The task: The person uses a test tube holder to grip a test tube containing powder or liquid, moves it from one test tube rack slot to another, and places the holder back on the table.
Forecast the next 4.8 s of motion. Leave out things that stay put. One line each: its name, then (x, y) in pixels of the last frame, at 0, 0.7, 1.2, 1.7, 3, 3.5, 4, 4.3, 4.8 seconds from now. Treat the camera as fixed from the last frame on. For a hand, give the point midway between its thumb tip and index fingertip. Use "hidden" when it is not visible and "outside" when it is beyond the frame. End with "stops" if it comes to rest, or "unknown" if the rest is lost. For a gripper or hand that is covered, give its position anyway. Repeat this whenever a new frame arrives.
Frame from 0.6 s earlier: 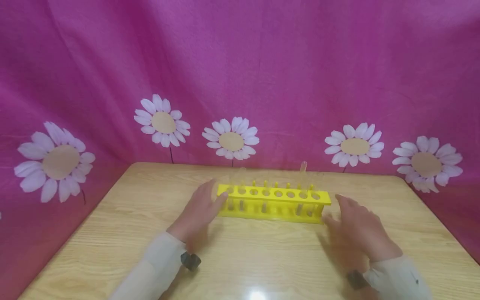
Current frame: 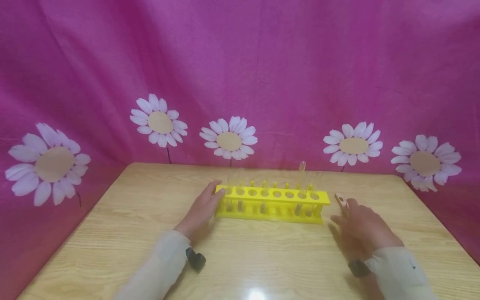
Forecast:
wooden test tube holder: (344, 207) (344, 206) hidden hidden (345, 205) (351, 184) (357, 169) (351, 165) (330, 168)

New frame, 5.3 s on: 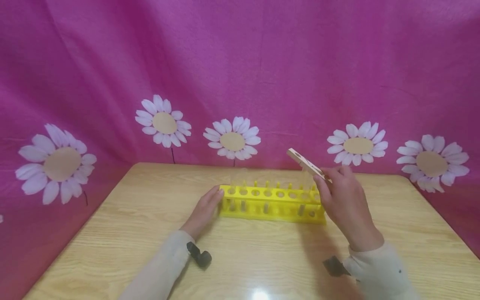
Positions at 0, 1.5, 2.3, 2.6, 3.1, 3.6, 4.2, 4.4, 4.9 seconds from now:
wooden test tube holder: (310, 167) (286, 175) (284, 184) (283, 184) (281, 187) (281, 187) (280, 187) (281, 186) (284, 181)
right hand: (315, 176) (296, 186) (296, 193) stops

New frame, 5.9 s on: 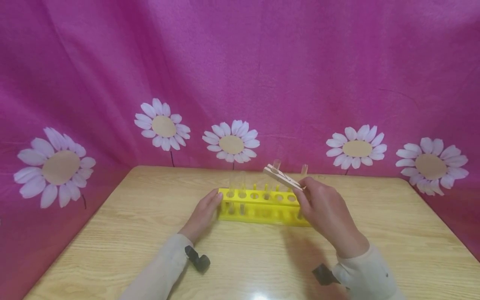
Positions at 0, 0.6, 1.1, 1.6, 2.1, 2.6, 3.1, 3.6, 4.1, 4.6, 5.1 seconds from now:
wooden test tube holder: (286, 178) (289, 176) (290, 172) (282, 175) (275, 180) (272, 183) (269, 187) (268, 190) stops
glass test tube with dark powder: (272, 180) (274, 177) (274, 171) (266, 175) (261, 180) (259, 185) (257, 190) (256, 194) stops
right hand: (295, 191) (298, 188) (298, 185) (290, 189) (285, 192) (282, 195) (279, 198) (278, 200) stops

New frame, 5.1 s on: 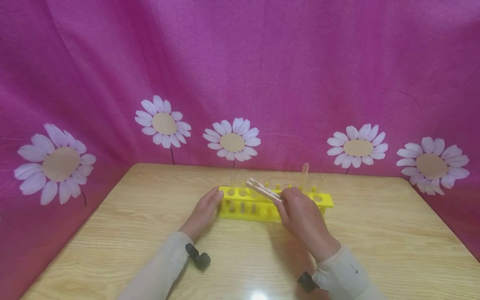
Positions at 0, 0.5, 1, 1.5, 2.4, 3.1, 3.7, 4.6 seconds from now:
wooden test tube holder: (266, 192) (266, 192) (267, 191) (270, 184) (275, 178) (282, 174) (307, 164) (350, 163)
right hand: (279, 201) (280, 201) (280, 199) (282, 195) (288, 189) (293, 186) (314, 172) (354, 170)

